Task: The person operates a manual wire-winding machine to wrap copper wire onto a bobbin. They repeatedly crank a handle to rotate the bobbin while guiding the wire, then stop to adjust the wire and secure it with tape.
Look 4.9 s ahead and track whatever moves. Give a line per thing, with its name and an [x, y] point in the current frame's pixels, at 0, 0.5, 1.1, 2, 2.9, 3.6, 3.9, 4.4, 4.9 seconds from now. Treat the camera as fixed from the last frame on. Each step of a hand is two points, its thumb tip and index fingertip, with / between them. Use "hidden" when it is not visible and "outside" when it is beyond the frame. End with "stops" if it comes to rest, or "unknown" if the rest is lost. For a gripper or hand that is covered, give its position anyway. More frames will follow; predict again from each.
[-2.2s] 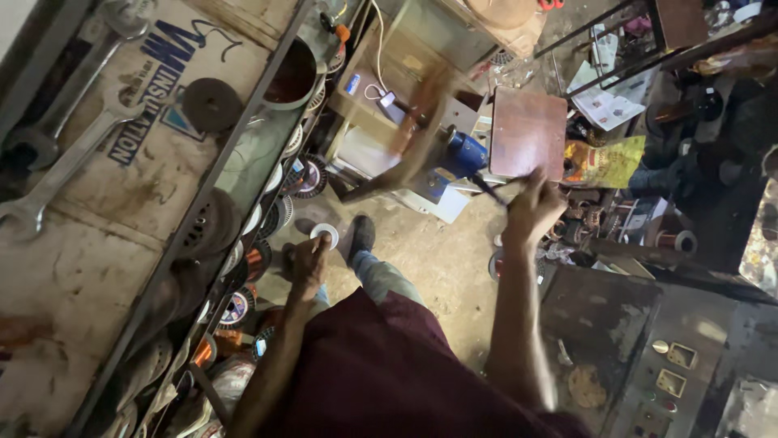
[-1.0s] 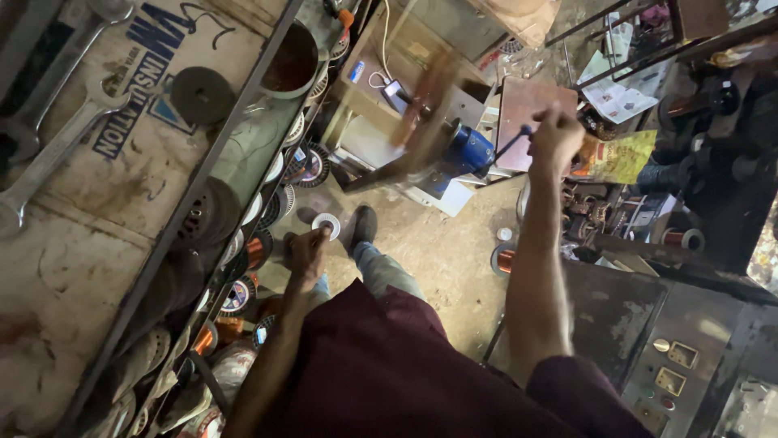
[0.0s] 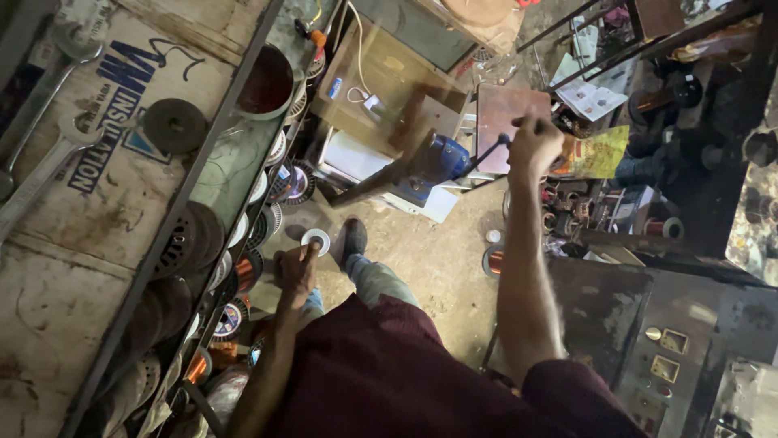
winding machine crank handle: [490, 151] [448, 200] [479, 145] [488, 153] [477, 189] [468, 158] [461, 182] [432, 206] [431, 213]
wooden winding frame with bobbins and copper coil: [411, 131] [404, 128] [405, 132] [400, 132] [401, 121] [404, 124] [400, 147] [391, 139] [391, 142]
left hand: [320, 240]/[315, 261] [314, 246]/[304, 270] [315, 241]/[310, 264] [318, 240]/[312, 260] [320, 240]/[318, 258] [324, 226]/[322, 246] [326, 216]/[324, 234] [339, 209]/[336, 207] [317, 197]/[320, 193]
right hand: [532, 109]/[515, 118] [453, 189]/[444, 198] [501, 106]/[488, 121] [531, 106]/[515, 116] [523, 155]/[503, 169] [476, 126]/[469, 142] [446, 155]/[453, 153] [428, 191]/[427, 189] [438, 204]/[427, 204]

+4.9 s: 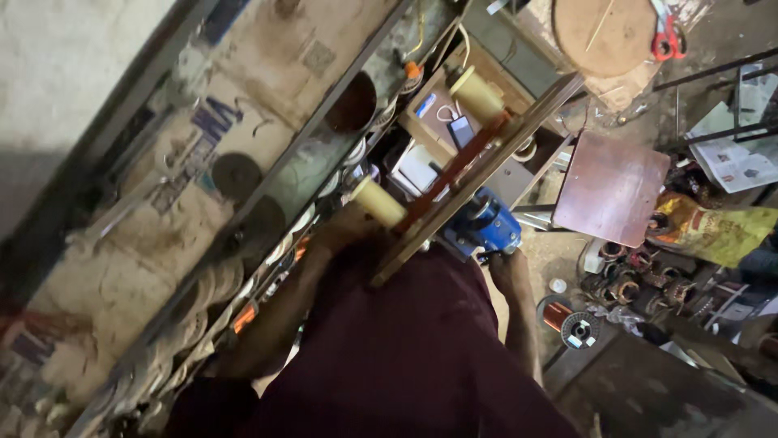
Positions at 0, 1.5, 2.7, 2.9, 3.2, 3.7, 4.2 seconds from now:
winding machine crank handle: [489, 255] [504, 251] [504, 251] [504, 251] [504, 251] hidden hidden
wooden winding frame with bobbins and copper coil: [468, 174] [478, 163] [489, 171] [490, 171] [489, 171] [486, 163] [485, 163]
left hand: [378, 212]/[382, 208] [339, 97]/[343, 100] [472, 161]/[485, 145] [469, 180]/[488, 147] [476, 192]/[490, 152] [461, 162]/[465, 146] [478, 169]/[482, 150]
right hand: [496, 251]/[486, 247] [593, 149]/[582, 147] [533, 194]/[538, 190] [521, 193]/[530, 197] [502, 177]/[517, 180] [484, 167]/[488, 150] [493, 163]/[495, 155]

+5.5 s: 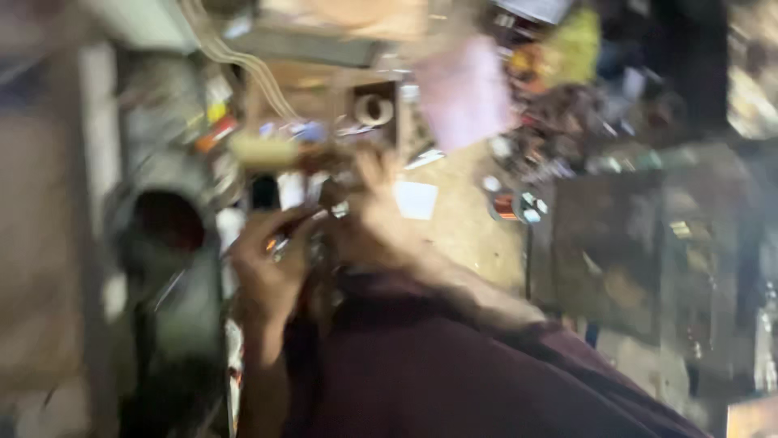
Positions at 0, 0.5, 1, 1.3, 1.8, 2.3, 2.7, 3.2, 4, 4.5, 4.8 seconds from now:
winding machine crank handle: hidden [394, 242] [380, 233] [391, 214] [413, 199] [431, 192] [416, 157] [416, 222] [413, 192] [435, 206] [424, 151]
wooden winding frame with bobbins and copper coil: [326, 201] [266, 222] [274, 221] [265, 180] [332, 193] [328, 212] [332, 168] [322, 180] [331, 170] [334, 206] [337, 185]
left hand: [312, 225]/[304, 212] [234, 246]/[227, 234] [243, 300]/[246, 298] [271, 333]/[280, 338] [298, 326]/[305, 332] [295, 309]/[304, 311] [299, 319]/[304, 321] [303, 320]/[306, 325] [301, 314]/[306, 321] [297, 312]/[305, 310] [300, 314]/[305, 321]
right hand: [325, 217]/[318, 198] [397, 217]/[395, 203] [373, 256]/[387, 233] [382, 235]/[397, 219] [404, 232]/[418, 209] [459, 159]/[449, 160] [408, 141]/[409, 141] [416, 250]/[413, 244] [396, 188]/[393, 189] [448, 198]/[439, 196] [423, 138]/[417, 135]

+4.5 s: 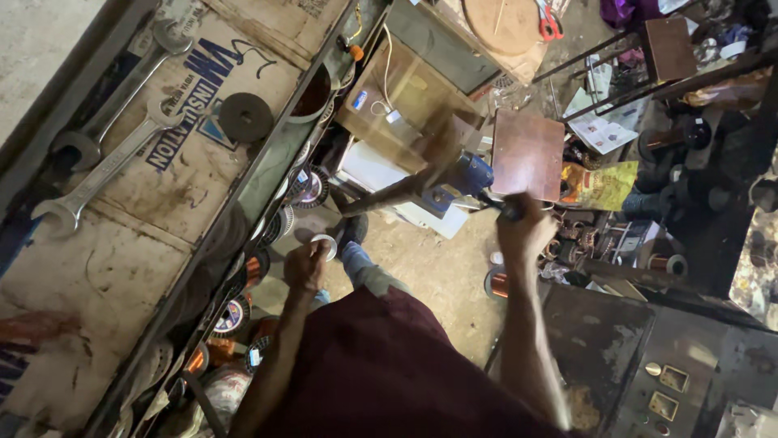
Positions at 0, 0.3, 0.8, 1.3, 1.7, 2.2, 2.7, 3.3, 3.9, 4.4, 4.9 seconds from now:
winding machine crank handle: [496, 204] [500, 167] [469, 219] [502, 168] [461, 216] [509, 181] [462, 213] [506, 168] [470, 220] [502, 166] [466, 223]
wooden winding frame with bobbins and copper coil: [430, 152] [424, 153] [431, 148] [429, 142] [425, 133] [430, 138] [425, 147] [431, 138] [431, 128] [430, 147] [427, 145]
left hand: [327, 238]/[325, 247] [328, 241]/[320, 256] [329, 242]/[323, 252] [329, 241]/[325, 251] [327, 243]/[323, 256] [331, 241]/[322, 258] [326, 242]/[317, 262] [333, 236]/[329, 247] [329, 241]/[324, 255] [329, 237]/[325, 251] [328, 238]/[327, 249]
right hand: [512, 201]/[506, 195] [506, 155]/[503, 151] [459, 238]/[457, 232] [504, 153]/[497, 155] [448, 226]/[447, 224] [534, 162]/[532, 158] [449, 221]/[449, 220] [509, 160]/[503, 157] [465, 241]/[460, 235] [501, 153]/[495, 152] [456, 240]/[454, 237]

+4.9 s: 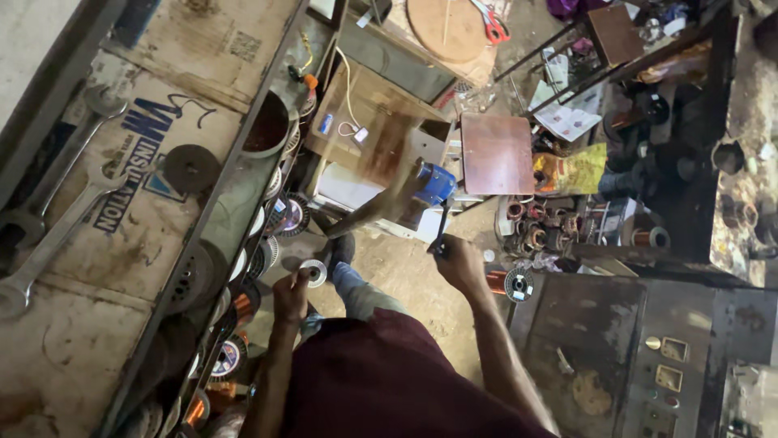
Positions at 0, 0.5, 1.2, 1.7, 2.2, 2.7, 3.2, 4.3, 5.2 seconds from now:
winding machine crank handle: [441, 229] [462, 187] [458, 220] [455, 177] [451, 228] [459, 175] [444, 230] [438, 235] [426, 227]
wooden winding frame with bobbins and copper coil: [391, 158] [375, 160] [384, 168] [386, 144] [385, 150] [390, 165] [393, 144] [368, 164] [353, 164]
left hand: [308, 263]/[309, 275] [302, 262]/[298, 285] [313, 262]/[310, 278] [309, 262]/[306, 283] [311, 265]/[308, 283] [307, 266]/[308, 286] [311, 264]/[309, 278] [297, 267]/[293, 290] [295, 272]/[289, 296]
right hand: [434, 246]/[432, 243] [470, 160]/[470, 158] [463, 224]/[462, 220] [435, 183]/[427, 172] [450, 243]/[450, 237] [449, 163]/[449, 163] [436, 245]/[440, 240] [435, 254]/[435, 249] [422, 243]/[419, 240]

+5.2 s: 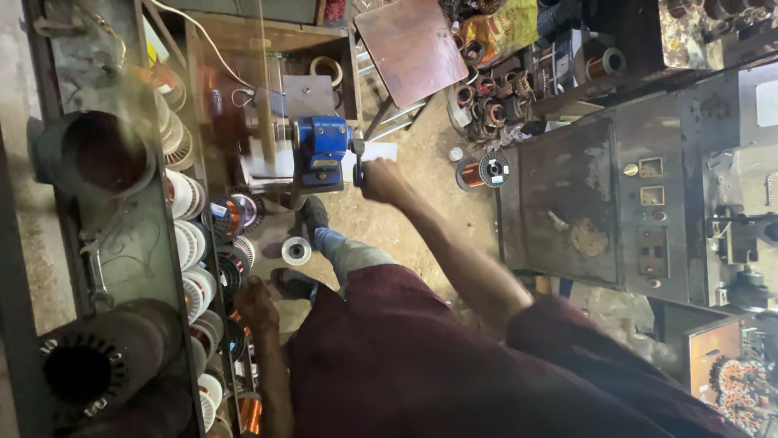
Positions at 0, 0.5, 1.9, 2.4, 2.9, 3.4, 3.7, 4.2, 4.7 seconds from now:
winding machine crank handle: [359, 162] [374, 126] [373, 94] [367, 166] [385, 142] [385, 142] hidden hidden hidden
wooden winding frame with bobbins and copper coil: [249, 131] [253, 134] [283, 125] [278, 114] [266, 128] [271, 122] [275, 135] [284, 123] [259, 109]
left hand: [250, 269]/[261, 291] [257, 267]/[264, 280] [270, 261]/[276, 265] [263, 265]/[273, 285] [265, 259]/[277, 276] [266, 257]/[276, 277] [265, 248]/[278, 263] [249, 223]/[261, 234] [250, 223]/[239, 222]
right hand: [361, 180]/[358, 179] [392, 91]/[388, 91] [367, 74]/[365, 69] [361, 174]/[359, 162] [396, 151]/[392, 110] [299, 138]/[309, 110] [303, 151]/[311, 123] [302, 145]/[308, 145] [286, 163]/[296, 151]

